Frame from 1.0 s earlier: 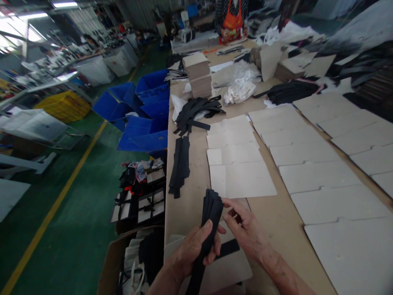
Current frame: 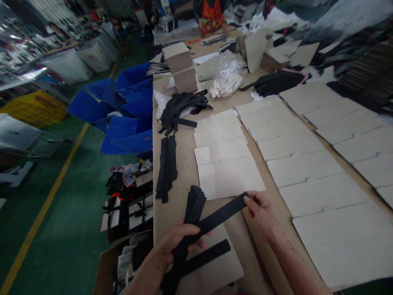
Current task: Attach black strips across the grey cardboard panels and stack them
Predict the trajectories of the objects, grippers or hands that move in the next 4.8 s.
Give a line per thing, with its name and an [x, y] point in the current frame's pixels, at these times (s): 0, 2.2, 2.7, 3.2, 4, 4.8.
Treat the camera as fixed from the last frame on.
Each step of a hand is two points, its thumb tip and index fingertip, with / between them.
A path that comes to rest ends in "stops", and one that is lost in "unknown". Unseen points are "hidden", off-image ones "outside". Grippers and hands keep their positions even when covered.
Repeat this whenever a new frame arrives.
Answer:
bundle of black strips: [186, 234] hidden hidden [166, 223] [190, 235] [174, 224]

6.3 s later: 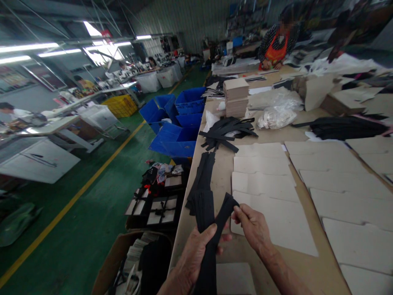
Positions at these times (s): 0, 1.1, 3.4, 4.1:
bundle of black strips: [207, 242] [210, 243] [203, 214] [206, 230]
black strip: [220, 225] [224, 223] [218, 213] [223, 231]
left hand: [216, 224]/[219, 220] [217, 220]/[218, 219] [219, 219]/[218, 211] [214, 216]/[215, 209]
right hand: [235, 207]/[235, 221] [238, 214]/[237, 216] [224, 195]/[227, 205] [238, 191]/[242, 193]

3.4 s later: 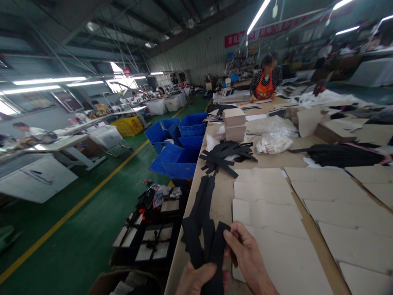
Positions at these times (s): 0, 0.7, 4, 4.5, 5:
bundle of black strips: [201, 254] [204, 276] hidden hidden hidden
black strip: [218, 252] [223, 278] outside hidden hidden
right hand: [224, 230]/[228, 242] [239, 225]/[244, 227] outside outside unknown

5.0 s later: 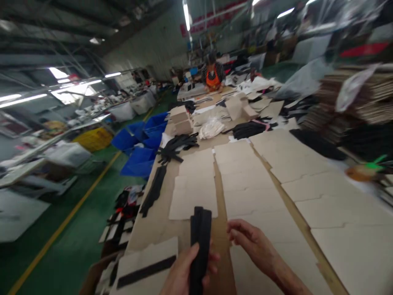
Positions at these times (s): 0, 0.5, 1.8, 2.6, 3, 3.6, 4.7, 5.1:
bundle of black strips: [200, 248] [201, 274] outside [140, 229] [159, 214] [163, 212] [167, 205] [170, 203]
black strip: hidden hidden outside [171, 229] [187, 207] [190, 204] stops
left hand: [201, 245]/[210, 248] [202, 257]/[214, 259] outside [149, 228]/[151, 230] [168, 208]/[169, 209] [172, 206]/[172, 207] stops
right hand: [232, 232]/[227, 230] [218, 236]/[215, 220] outside [188, 227]/[194, 233] [205, 203]/[209, 204] [207, 201]/[212, 202] stops

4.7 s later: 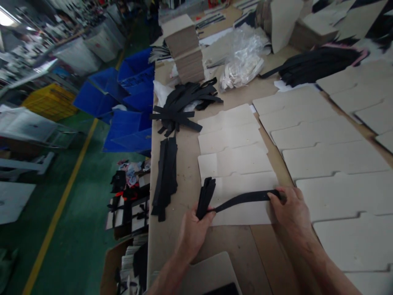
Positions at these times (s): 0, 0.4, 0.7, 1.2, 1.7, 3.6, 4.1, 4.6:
bundle of black strips: [204, 203] [202, 194] [202, 193] [201, 192] [211, 198] hidden hidden hidden
grey cardboard panel: [241, 199] [241, 199] [241, 199] [241, 199] [241, 198] outside outside outside
black strip: [244, 197] [240, 197] [239, 197] [239, 197] [239, 195] outside hidden hidden
left hand: [212, 212]/[211, 211] [208, 203]/[207, 200] [208, 202]/[207, 200] [208, 201]/[204, 198] [215, 199]/[211, 198] outside unknown
right hand: [271, 192]/[276, 189] [271, 192]/[276, 190] [271, 192]/[275, 190] [271, 193]/[275, 191] [267, 194]/[269, 193] outside/[232, 272] [248, 255]/[246, 235] [263, 173]/[272, 166]

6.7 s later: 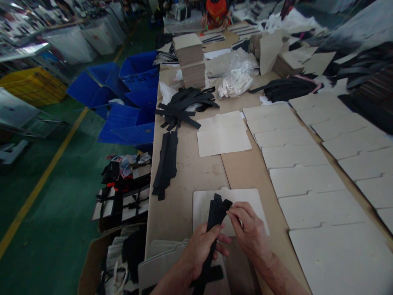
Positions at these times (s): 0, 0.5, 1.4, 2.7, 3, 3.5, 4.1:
bundle of black strips: [211, 236] [209, 232] [209, 229] [170, 234] [185, 244] [193, 214] [212, 258]
black strip: hidden [223, 222] [220, 234] [226, 257] [225, 240] [228, 214] [239, 223]
left hand: [221, 224]/[223, 227] [215, 215]/[223, 233] [219, 218]/[221, 241] [162, 251]/[194, 246] [194, 262]/[196, 267] [201, 221]/[201, 219] [210, 254]/[216, 250]
right hand: [232, 216]/[227, 217] [230, 218]/[225, 216] [229, 231]/[220, 233] [256, 240]/[250, 248] [254, 226]/[253, 229] [254, 211]/[256, 214] [254, 211]/[256, 212]

